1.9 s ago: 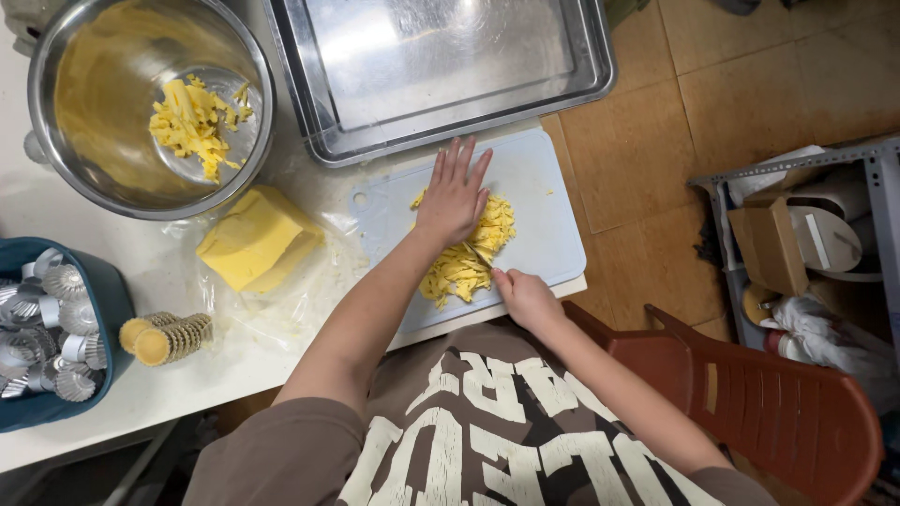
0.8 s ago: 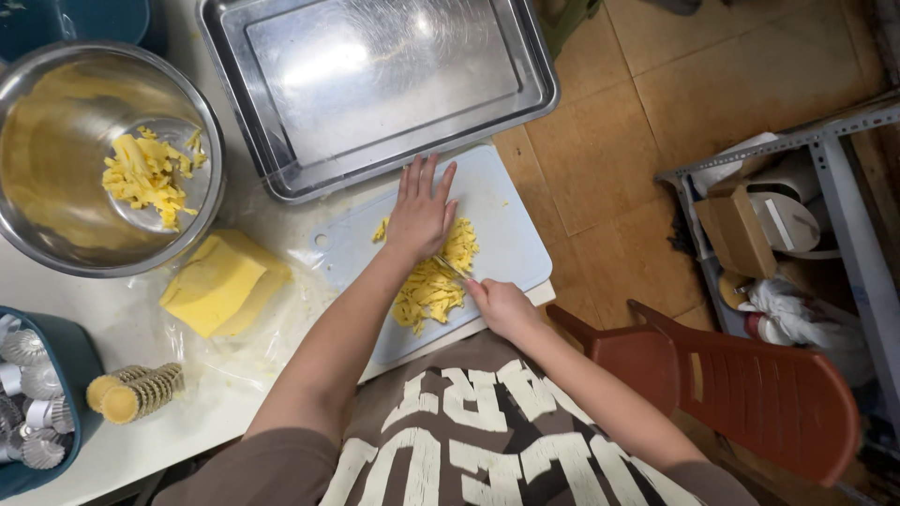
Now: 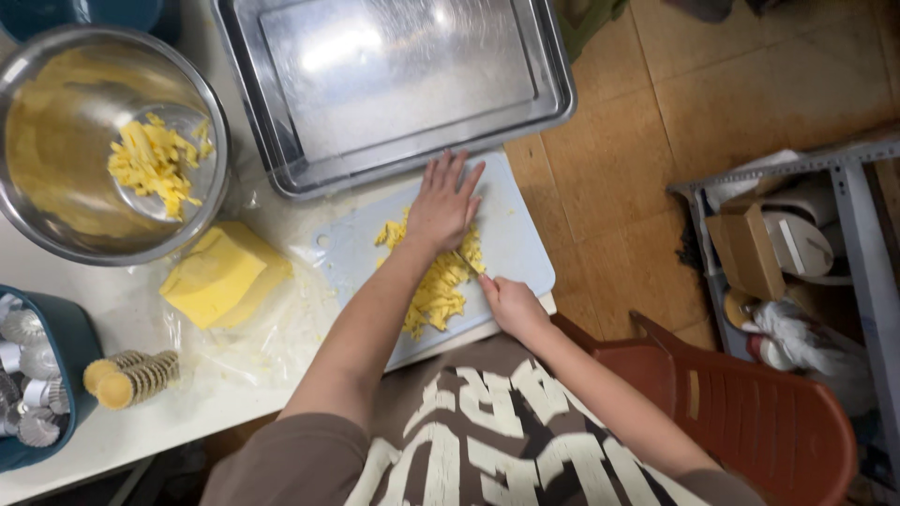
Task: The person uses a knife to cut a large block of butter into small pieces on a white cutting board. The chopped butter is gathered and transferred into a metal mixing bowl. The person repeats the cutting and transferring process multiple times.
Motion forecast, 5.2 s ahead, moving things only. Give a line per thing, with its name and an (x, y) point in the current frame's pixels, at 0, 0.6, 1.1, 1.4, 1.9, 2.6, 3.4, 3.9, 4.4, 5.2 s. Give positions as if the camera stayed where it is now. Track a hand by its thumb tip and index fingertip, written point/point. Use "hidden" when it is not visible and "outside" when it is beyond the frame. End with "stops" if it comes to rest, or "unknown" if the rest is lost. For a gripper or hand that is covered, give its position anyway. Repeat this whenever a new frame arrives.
small kitchen knife: (470, 264) (467, 262) (470, 253) (471, 261) (462, 267) (447, 271) (447, 298) (439, 290) (440, 318) (440, 287)
left hand: (480, 198)/(482, 160) (472, 197)/(470, 159) (476, 189)/(472, 150) (474, 193)/(474, 153) (466, 203)/(449, 161) (442, 213)/(421, 173) (435, 239)/(416, 202) (420, 236)/(398, 200) (417, 263)/(393, 227) (416, 239)/(392, 204)
right hand: (482, 277)/(493, 296) (481, 272)/(489, 291) (486, 271)/(498, 289) (482, 266)/(495, 285) (477, 275)/(492, 292) (458, 287)/(473, 292) (460, 304)/(480, 318) (453, 304)/(474, 313) (457, 322)/(478, 332) (456, 293)/(480, 301)

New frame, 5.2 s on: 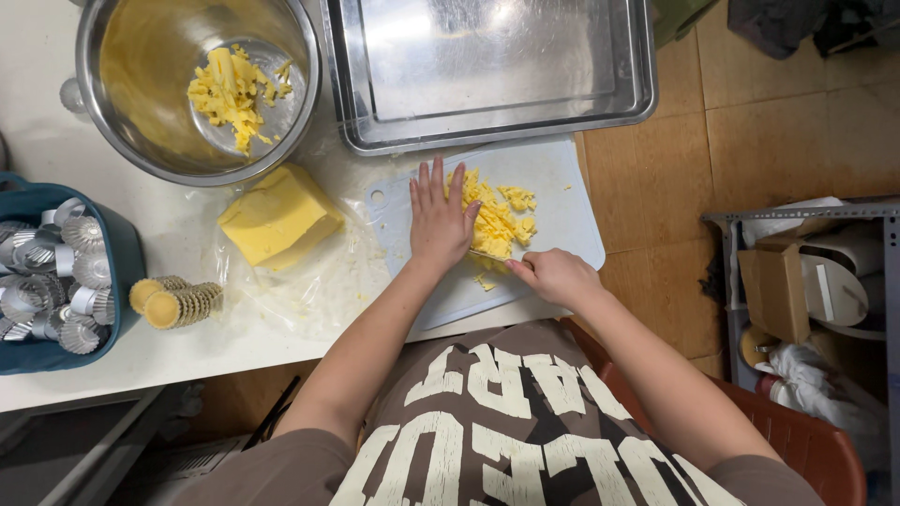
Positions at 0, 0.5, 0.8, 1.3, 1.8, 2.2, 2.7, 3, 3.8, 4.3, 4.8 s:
small kitchen knife: (492, 257) (495, 259) (498, 261) (505, 275) (500, 260) (500, 264) (497, 259) (492, 241) (490, 230) (486, 223) (499, 231)
left hand: (477, 204)/(460, 165) (468, 214)/(449, 179) (474, 219)/(452, 183) (477, 235)/(452, 197) (469, 232)/(435, 200) (472, 231)/(439, 198) (468, 230)/(436, 195) (463, 223)/(429, 189) (460, 211)/(423, 180) (465, 204)/(435, 169) (477, 212)/(448, 171)
right hand: (509, 265)/(529, 278) (512, 266)/(535, 274) (509, 261)/(531, 267) (514, 279)/(536, 282) (509, 265)/(531, 263) (511, 264)/(534, 264) (508, 265)/(531, 266) (505, 248)/(533, 246) (497, 235)/(527, 227) (495, 227)/(527, 222) (503, 234)/(524, 229)

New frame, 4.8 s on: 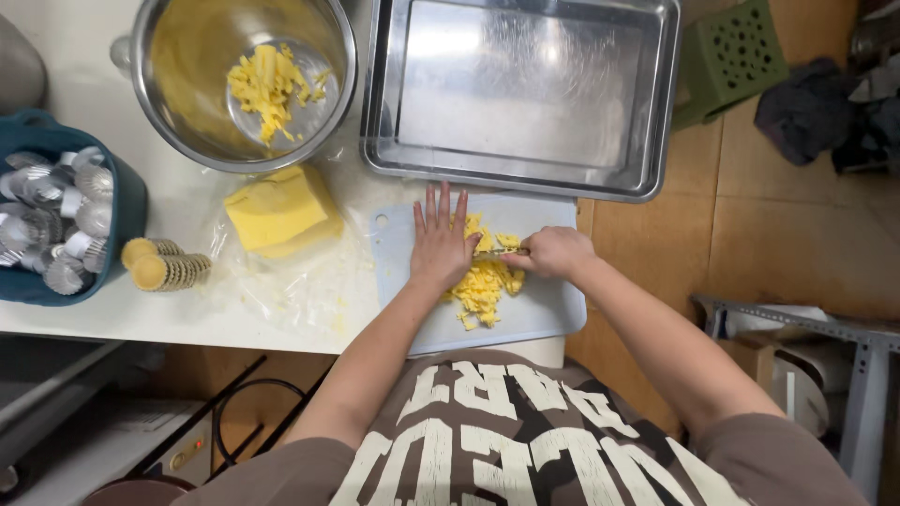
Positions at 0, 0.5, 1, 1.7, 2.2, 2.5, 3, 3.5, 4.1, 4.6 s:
small kitchen knife: (496, 253) (494, 258) (500, 268) (508, 262) (504, 275) (501, 273) (493, 281) (498, 281) (499, 278) (493, 288)
left hand: (479, 231)/(461, 188) (478, 238)/(462, 195) (484, 250)/(474, 206) (491, 240)/(479, 196) (485, 249)/(476, 206) (485, 251)/(478, 208) (483, 251)/(477, 210) (488, 255)/(484, 210) (495, 246)/(500, 201) (485, 255)/(484, 210)
right hand: (499, 257)/(520, 257) (497, 261)/(524, 262) (501, 273)/(524, 277) (517, 264)/(542, 272) (511, 274)/(538, 286) (502, 278)/(523, 284) (501, 288)/(519, 298) (504, 287)/(523, 303) (510, 285)/(527, 306) (505, 294)/(521, 311)

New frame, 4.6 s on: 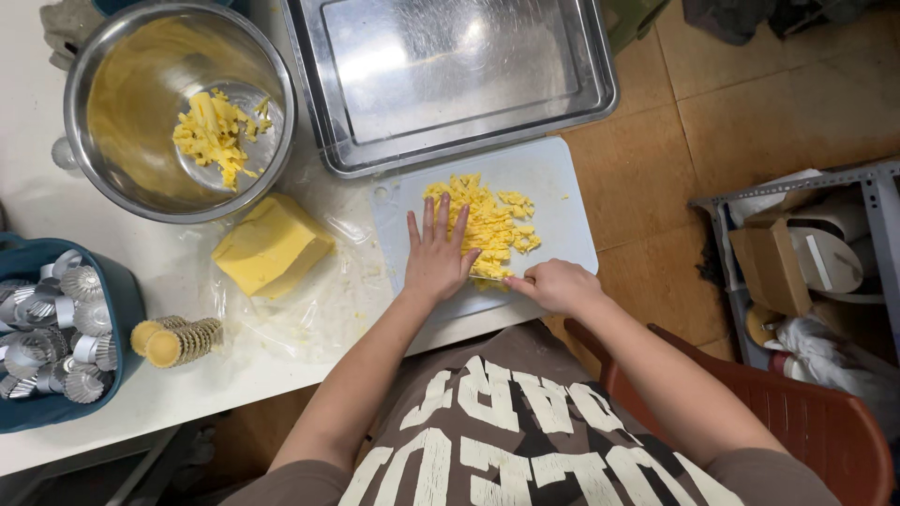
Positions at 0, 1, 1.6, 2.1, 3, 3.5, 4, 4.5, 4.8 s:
small kitchen knife: (494, 278) (481, 228) (468, 207) (501, 245) (495, 228) (492, 228) (496, 235) (499, 244) (498, 249)
left hand: (476, 248)/(462, 203) (443, 205)/(401, 168) (439, 194)/(403, 156) (470, 233)/(437, 195) (468, 212)/(431, 175) (467, 210)/(429, 175) (471, 217)/(436, 180) (474, 224)/(437, 186) (473, 231)/(439, 191)
right hand: (507, 281)/(529, 292) (498, 229)/(527, 227) (479, 207)/(506, 201) (509, 252)/(534, 249) (505, 233)/(535, 234) (506, 233)/(537, 232) (506, 239)/(537, 240) (506, 243)/(536, 241) (507, 252)/(535, 251)

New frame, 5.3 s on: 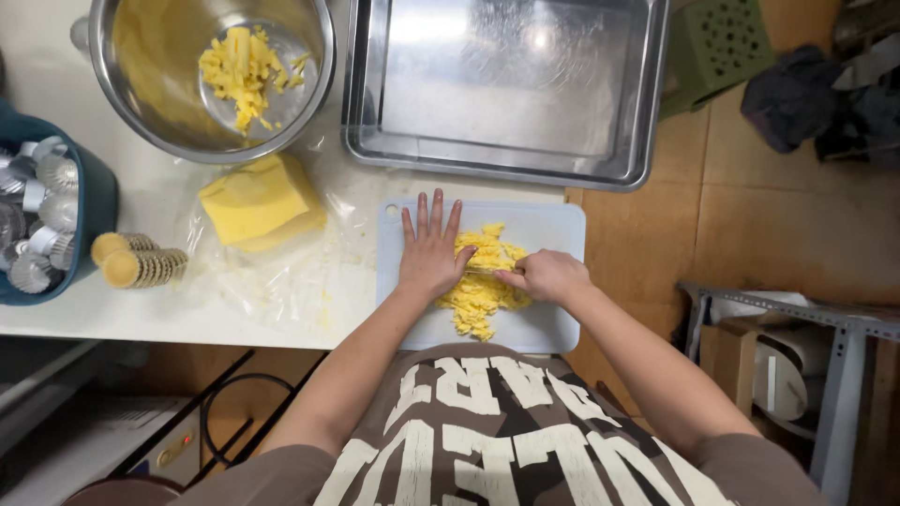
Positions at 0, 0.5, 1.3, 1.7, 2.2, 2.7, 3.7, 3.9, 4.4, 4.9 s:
small kitchen knife: (489, 271) (500, 269) (489, 266) (491, 265) (500, 255) (502, 232) (500, 247) (499, 246) (459, 282) (476, 294)
left hand: (474, 249)/(456, 201) (489, 239)/(473, 190) (478, 241)/(463, 196) (480, 242)/(464, 197) (489, 214)/(465, 168) (488, 210)/(465, 167) (485, 220)/(476, 174) (476, 199)/(463, 149) (497, 210)/(505, 185) (527, 233)/(545, 201)
right hand: (497, 277)/(522, 285) (501, 270)/(528, 280) (493, 275)/(515, 281) (495, 277)/(519, 284) (509, 261)/(532, 273) (503, 236)/(532, 235) (504, 251)/(527, 259) (522, 261)/(544, 279) (472, 304)/(464, 325) (483, 309)/(478, 327)

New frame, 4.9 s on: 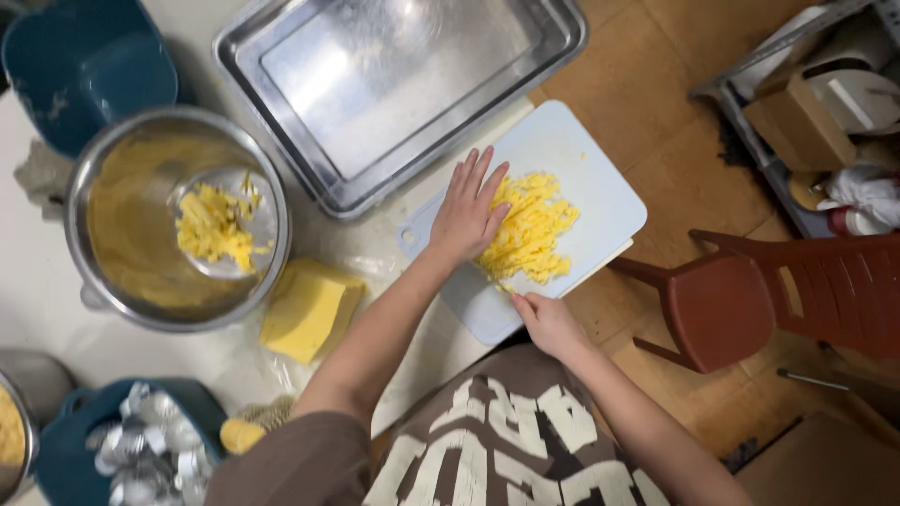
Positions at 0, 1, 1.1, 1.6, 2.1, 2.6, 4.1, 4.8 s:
small kitchen knife: (499, 285) (491, 281) (488, 277) (490, 281) (507, 284) (523, 291) (502, 263) (513, 259)
left hand: (505, 208)/(502, 169) (498, 203)/(491, 154) (498, 201)/(485, 151) (507, 209)/(497, 158) (532, 215)/(523, 166) (551, 220)/(545, 174) (496, 197)/(479, 155) (506, 188)/(485, 143)
right hand: (513, 296)/(521, 312) (505, 295)/(509, 305) (502, 294)/(506, 302) (501, 292)/(509, 307) (518, 296)/(525, 312) (538, 304)/(542, 317) (522, 271)/(536, 285) (531, 267)/(546, 282)

